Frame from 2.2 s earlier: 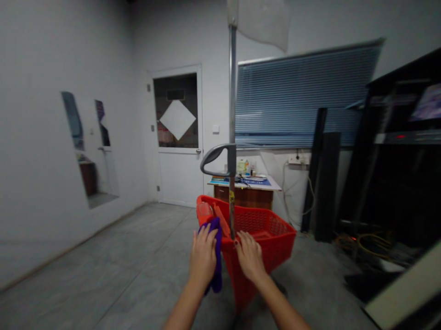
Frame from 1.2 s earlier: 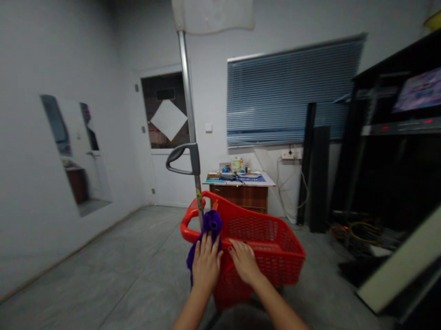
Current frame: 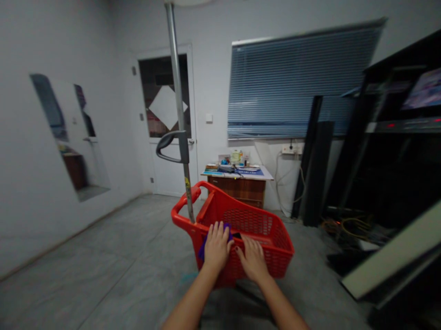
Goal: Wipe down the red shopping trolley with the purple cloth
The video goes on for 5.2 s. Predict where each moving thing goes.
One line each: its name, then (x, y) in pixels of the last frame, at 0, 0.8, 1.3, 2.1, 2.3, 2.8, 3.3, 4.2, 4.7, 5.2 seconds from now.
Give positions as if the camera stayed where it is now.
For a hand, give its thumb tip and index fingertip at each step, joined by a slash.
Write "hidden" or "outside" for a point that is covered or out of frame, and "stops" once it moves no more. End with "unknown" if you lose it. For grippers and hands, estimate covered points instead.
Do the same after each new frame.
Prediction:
red shopping trolley: (233, 234) (233, 233) (232, 231) (224, 228) (222, 229) (222, 228) (221, 229) (221, 229) (219, 233) (217, 229)
purple cloth: (216, 241) (210, 235) (225, 249) (206, 235) (225, 251) (231, 257) (224, 259) (220, 270) (209, 274) (200, 267)
left hand: (228, 237)/(226, 226) (218, 232)/(218, 223) (228, 236)/(228, 228) (214, 235)/(216, 228) (228, 245)/(231, 239) (231, 250)/(235, 243) (227, 250)/(230, 245) (222, 261)/(228, 257) (212, 259)/(218, 256) (206, 261)/(212, 256)
right hand: (237, 246)/(241, 236) (246, 246)/(249, 235) (250, 253)/(254, 239) (241, 269)/(244, 251) (236, 270)/(240, 250) (241, 276)/(244, 255) (242, 280)/(245, 257) (239, 266)/(240, 253) (238, 269)/(238, 254) (227, 269)/(231, 254)

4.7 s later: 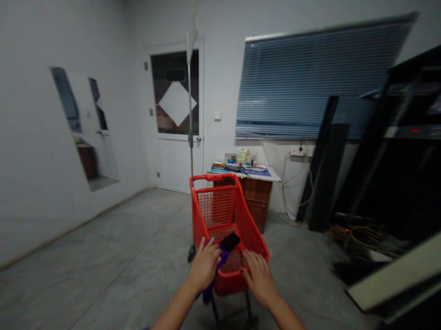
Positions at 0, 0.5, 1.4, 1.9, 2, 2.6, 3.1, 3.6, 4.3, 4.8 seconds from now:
red shopping trolley: (225, 231) (223, 228) (235, 224) (238, 224) (239, 225) (236, 225) (237, 226) (235, 228) (240, 228) (240, 228)
purple cloth: (214, 271) (205, 263) (215, 260) (223, 257) (233, 265) (226, 268) (218, 262) (214, 266) (233, 279) (234, 276)
left hand: (217, 257)/(223, 254) (211, 258)/(217, 253) (228, 253)/(231, 247) (234, 254)/(237, 246) (232, 254)/(236, 246) (225, 256)/(230, 246) (231, 259)/(235, 250) (217, 260)/(223, 251) (231, 262)/(237, 253) (230, 264)/(236, 254)
right hand: (242, 268)/(243, 253) (232, 267)/(236, 253) (242, 259)/(243, 248) (243, 258)/(244, 247) (244, 259)/(245, 248) (241, 262)/(243, 247) (245, 266)/(248, 254) (233, 268)/(234, 251) (240, 271)/(241, 253) (240, 264)/(242, 247)

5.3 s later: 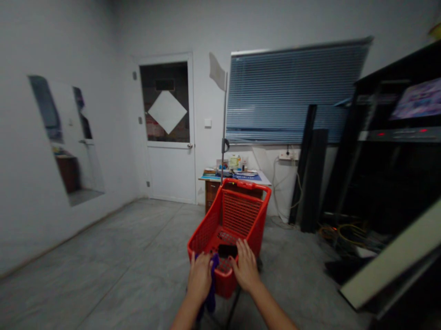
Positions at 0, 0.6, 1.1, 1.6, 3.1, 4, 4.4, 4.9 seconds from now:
red shopping trolley: (232, 234) (232, 236) (233, 237) (239, 240) (242, 239) stops
purple cloth: (210, 282) (215, 291) (202, 279) hidden (211, 257) (215, 261) (244, 253) (242, 246)
left hand: (210, 262)/(215, 255) (212, 272)/(217, 261) (198, 265)/(203, 258) unknown
right hand: (231, 256)/(236, 241) (231, 260)/(238, 247) (223, 254)/(224, 244) (223, 255)/(223, 244) (237, 244)/(245, 233) (258, 243)/(264, 230) (256, 243)/(263, 231) (251, 243)/(260, 231)

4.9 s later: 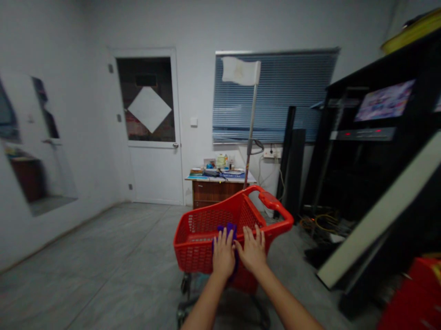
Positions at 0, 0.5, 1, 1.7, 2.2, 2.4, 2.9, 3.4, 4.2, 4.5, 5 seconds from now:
red shopping trolley: (230, 237) (230, 238) (230, 238) (228, 236) (228, 234) (226, 231) (227, 228) (231, 223) (236, 223) (237, 224) (235, 227)
purple cloth: (228, 244) (220, 245) (216, 251) (226, 240) (227, 240) (236, 241) (228, 234) (215, 232) (222, 230) (214, 236) (202, 234)
left hand: (228, 245)/(230, 231) (221, 245)/(223, 232) (217, 244)/(219, 231) (230, 236)/(229, 226) (231, 233)/(232, 225) (239, 236)/(241, 226) (240, 235)/(241, 225) (230, 229)/(233, 222) (227, 227)/(229, 221) (234, 234)/(232, 220) (220, 232)/(220, 219)
right hand: (237, 239)/(245, 227) (247, 238)/(257, 225) (252, 238)/(262, 224) (244, 241)/(257, 225) (255, 237)/(270, 221) (253, 240)/(267, 223) (247, 243)/(262, 224) (237, 243)/(250, 223) (247, 232)/(255, 215) (248, 230)/(260, 215) (251, 232)/(260, 216)

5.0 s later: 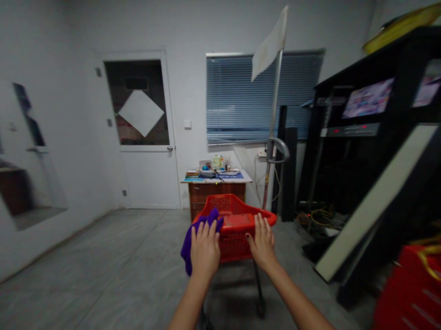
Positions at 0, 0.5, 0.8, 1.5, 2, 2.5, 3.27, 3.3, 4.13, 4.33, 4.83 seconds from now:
purple cloth: (199, 237) (205, 222) (218, 222) (221, 223) (223, 223) (220, 224) (208, 220) (208, 220) (221, 233) (206, 224) (213, 223)
left hand: (217, 233)/(217, 220) (212, 227)/(214, 216) (230, 224)/(233, 213) (226, 220)/(228, 213) (230, 222)/(232, 213) (226, 222)/(228, 215) (210, 222)/(211, 212) (213, 225)/(214, 214) (224, 231)/(226, 219) (211, 220)/(211, 211) (218, 227)/(218, 217)
right hand: (248, 231)/(257, 214) (249, 230)/(250, 215) (243, 231)/(245, 216) (250, 230)/(252, 215) (247, 234)/(248, 218) (233, 242)/(238, 221) (235, 250)/(244, 226) (235, 250)/(244, 226) (238, 248)/(243, 223) (238, 247)/(243, 223) (251, 240)/(253, 221)

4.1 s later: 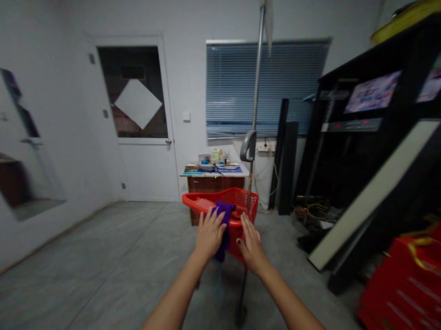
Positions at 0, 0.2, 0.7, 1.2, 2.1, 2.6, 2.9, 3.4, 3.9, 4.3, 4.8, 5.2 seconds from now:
red shopping trolley: (225, 223) (226, 222) (226, 224) (227, 222) (228, 227) (229, 232) (227, 233) (225, 232) (224, 233) (223, 232) (221, 231) (219, 231)
purple cloth: (220, 225) (206, 217) (213, 215) (214, 219) (191, 222) (186, 222) (191, 229) (200, 250) (195, 245) (201, 250) (209, 253) (207, 252)
left hand: (224, 224)/(225, 212) (210, 213)/(210, 204) (217, 220)/(218, 210) (215, 221)/(215, 209) (205, 238)/(198, 224) (199, 240)/(197, 225) (207, 239)/(208, 222) (211, 224)/(208, 220) (204, 226)/(204, 220) (210, 229)/(210, 224) (214, 231)/(214, 227) (217, 232)/(216, 228)
right hand: (237, 239)/(243, 216) (237, 239)/(242, 216) (250, 232)/(252, 215) (251, 220)/(247, 211) (226, 231)/(228, 220) (217, 238)/(219, 224) (218, 238)/(217, 227) (223, 241)/(222, 229) (220, 244)/(219, 231) (229, 248)/(229, 233) (228, 251)/(228, 235) (223, 252)/(224, 236)

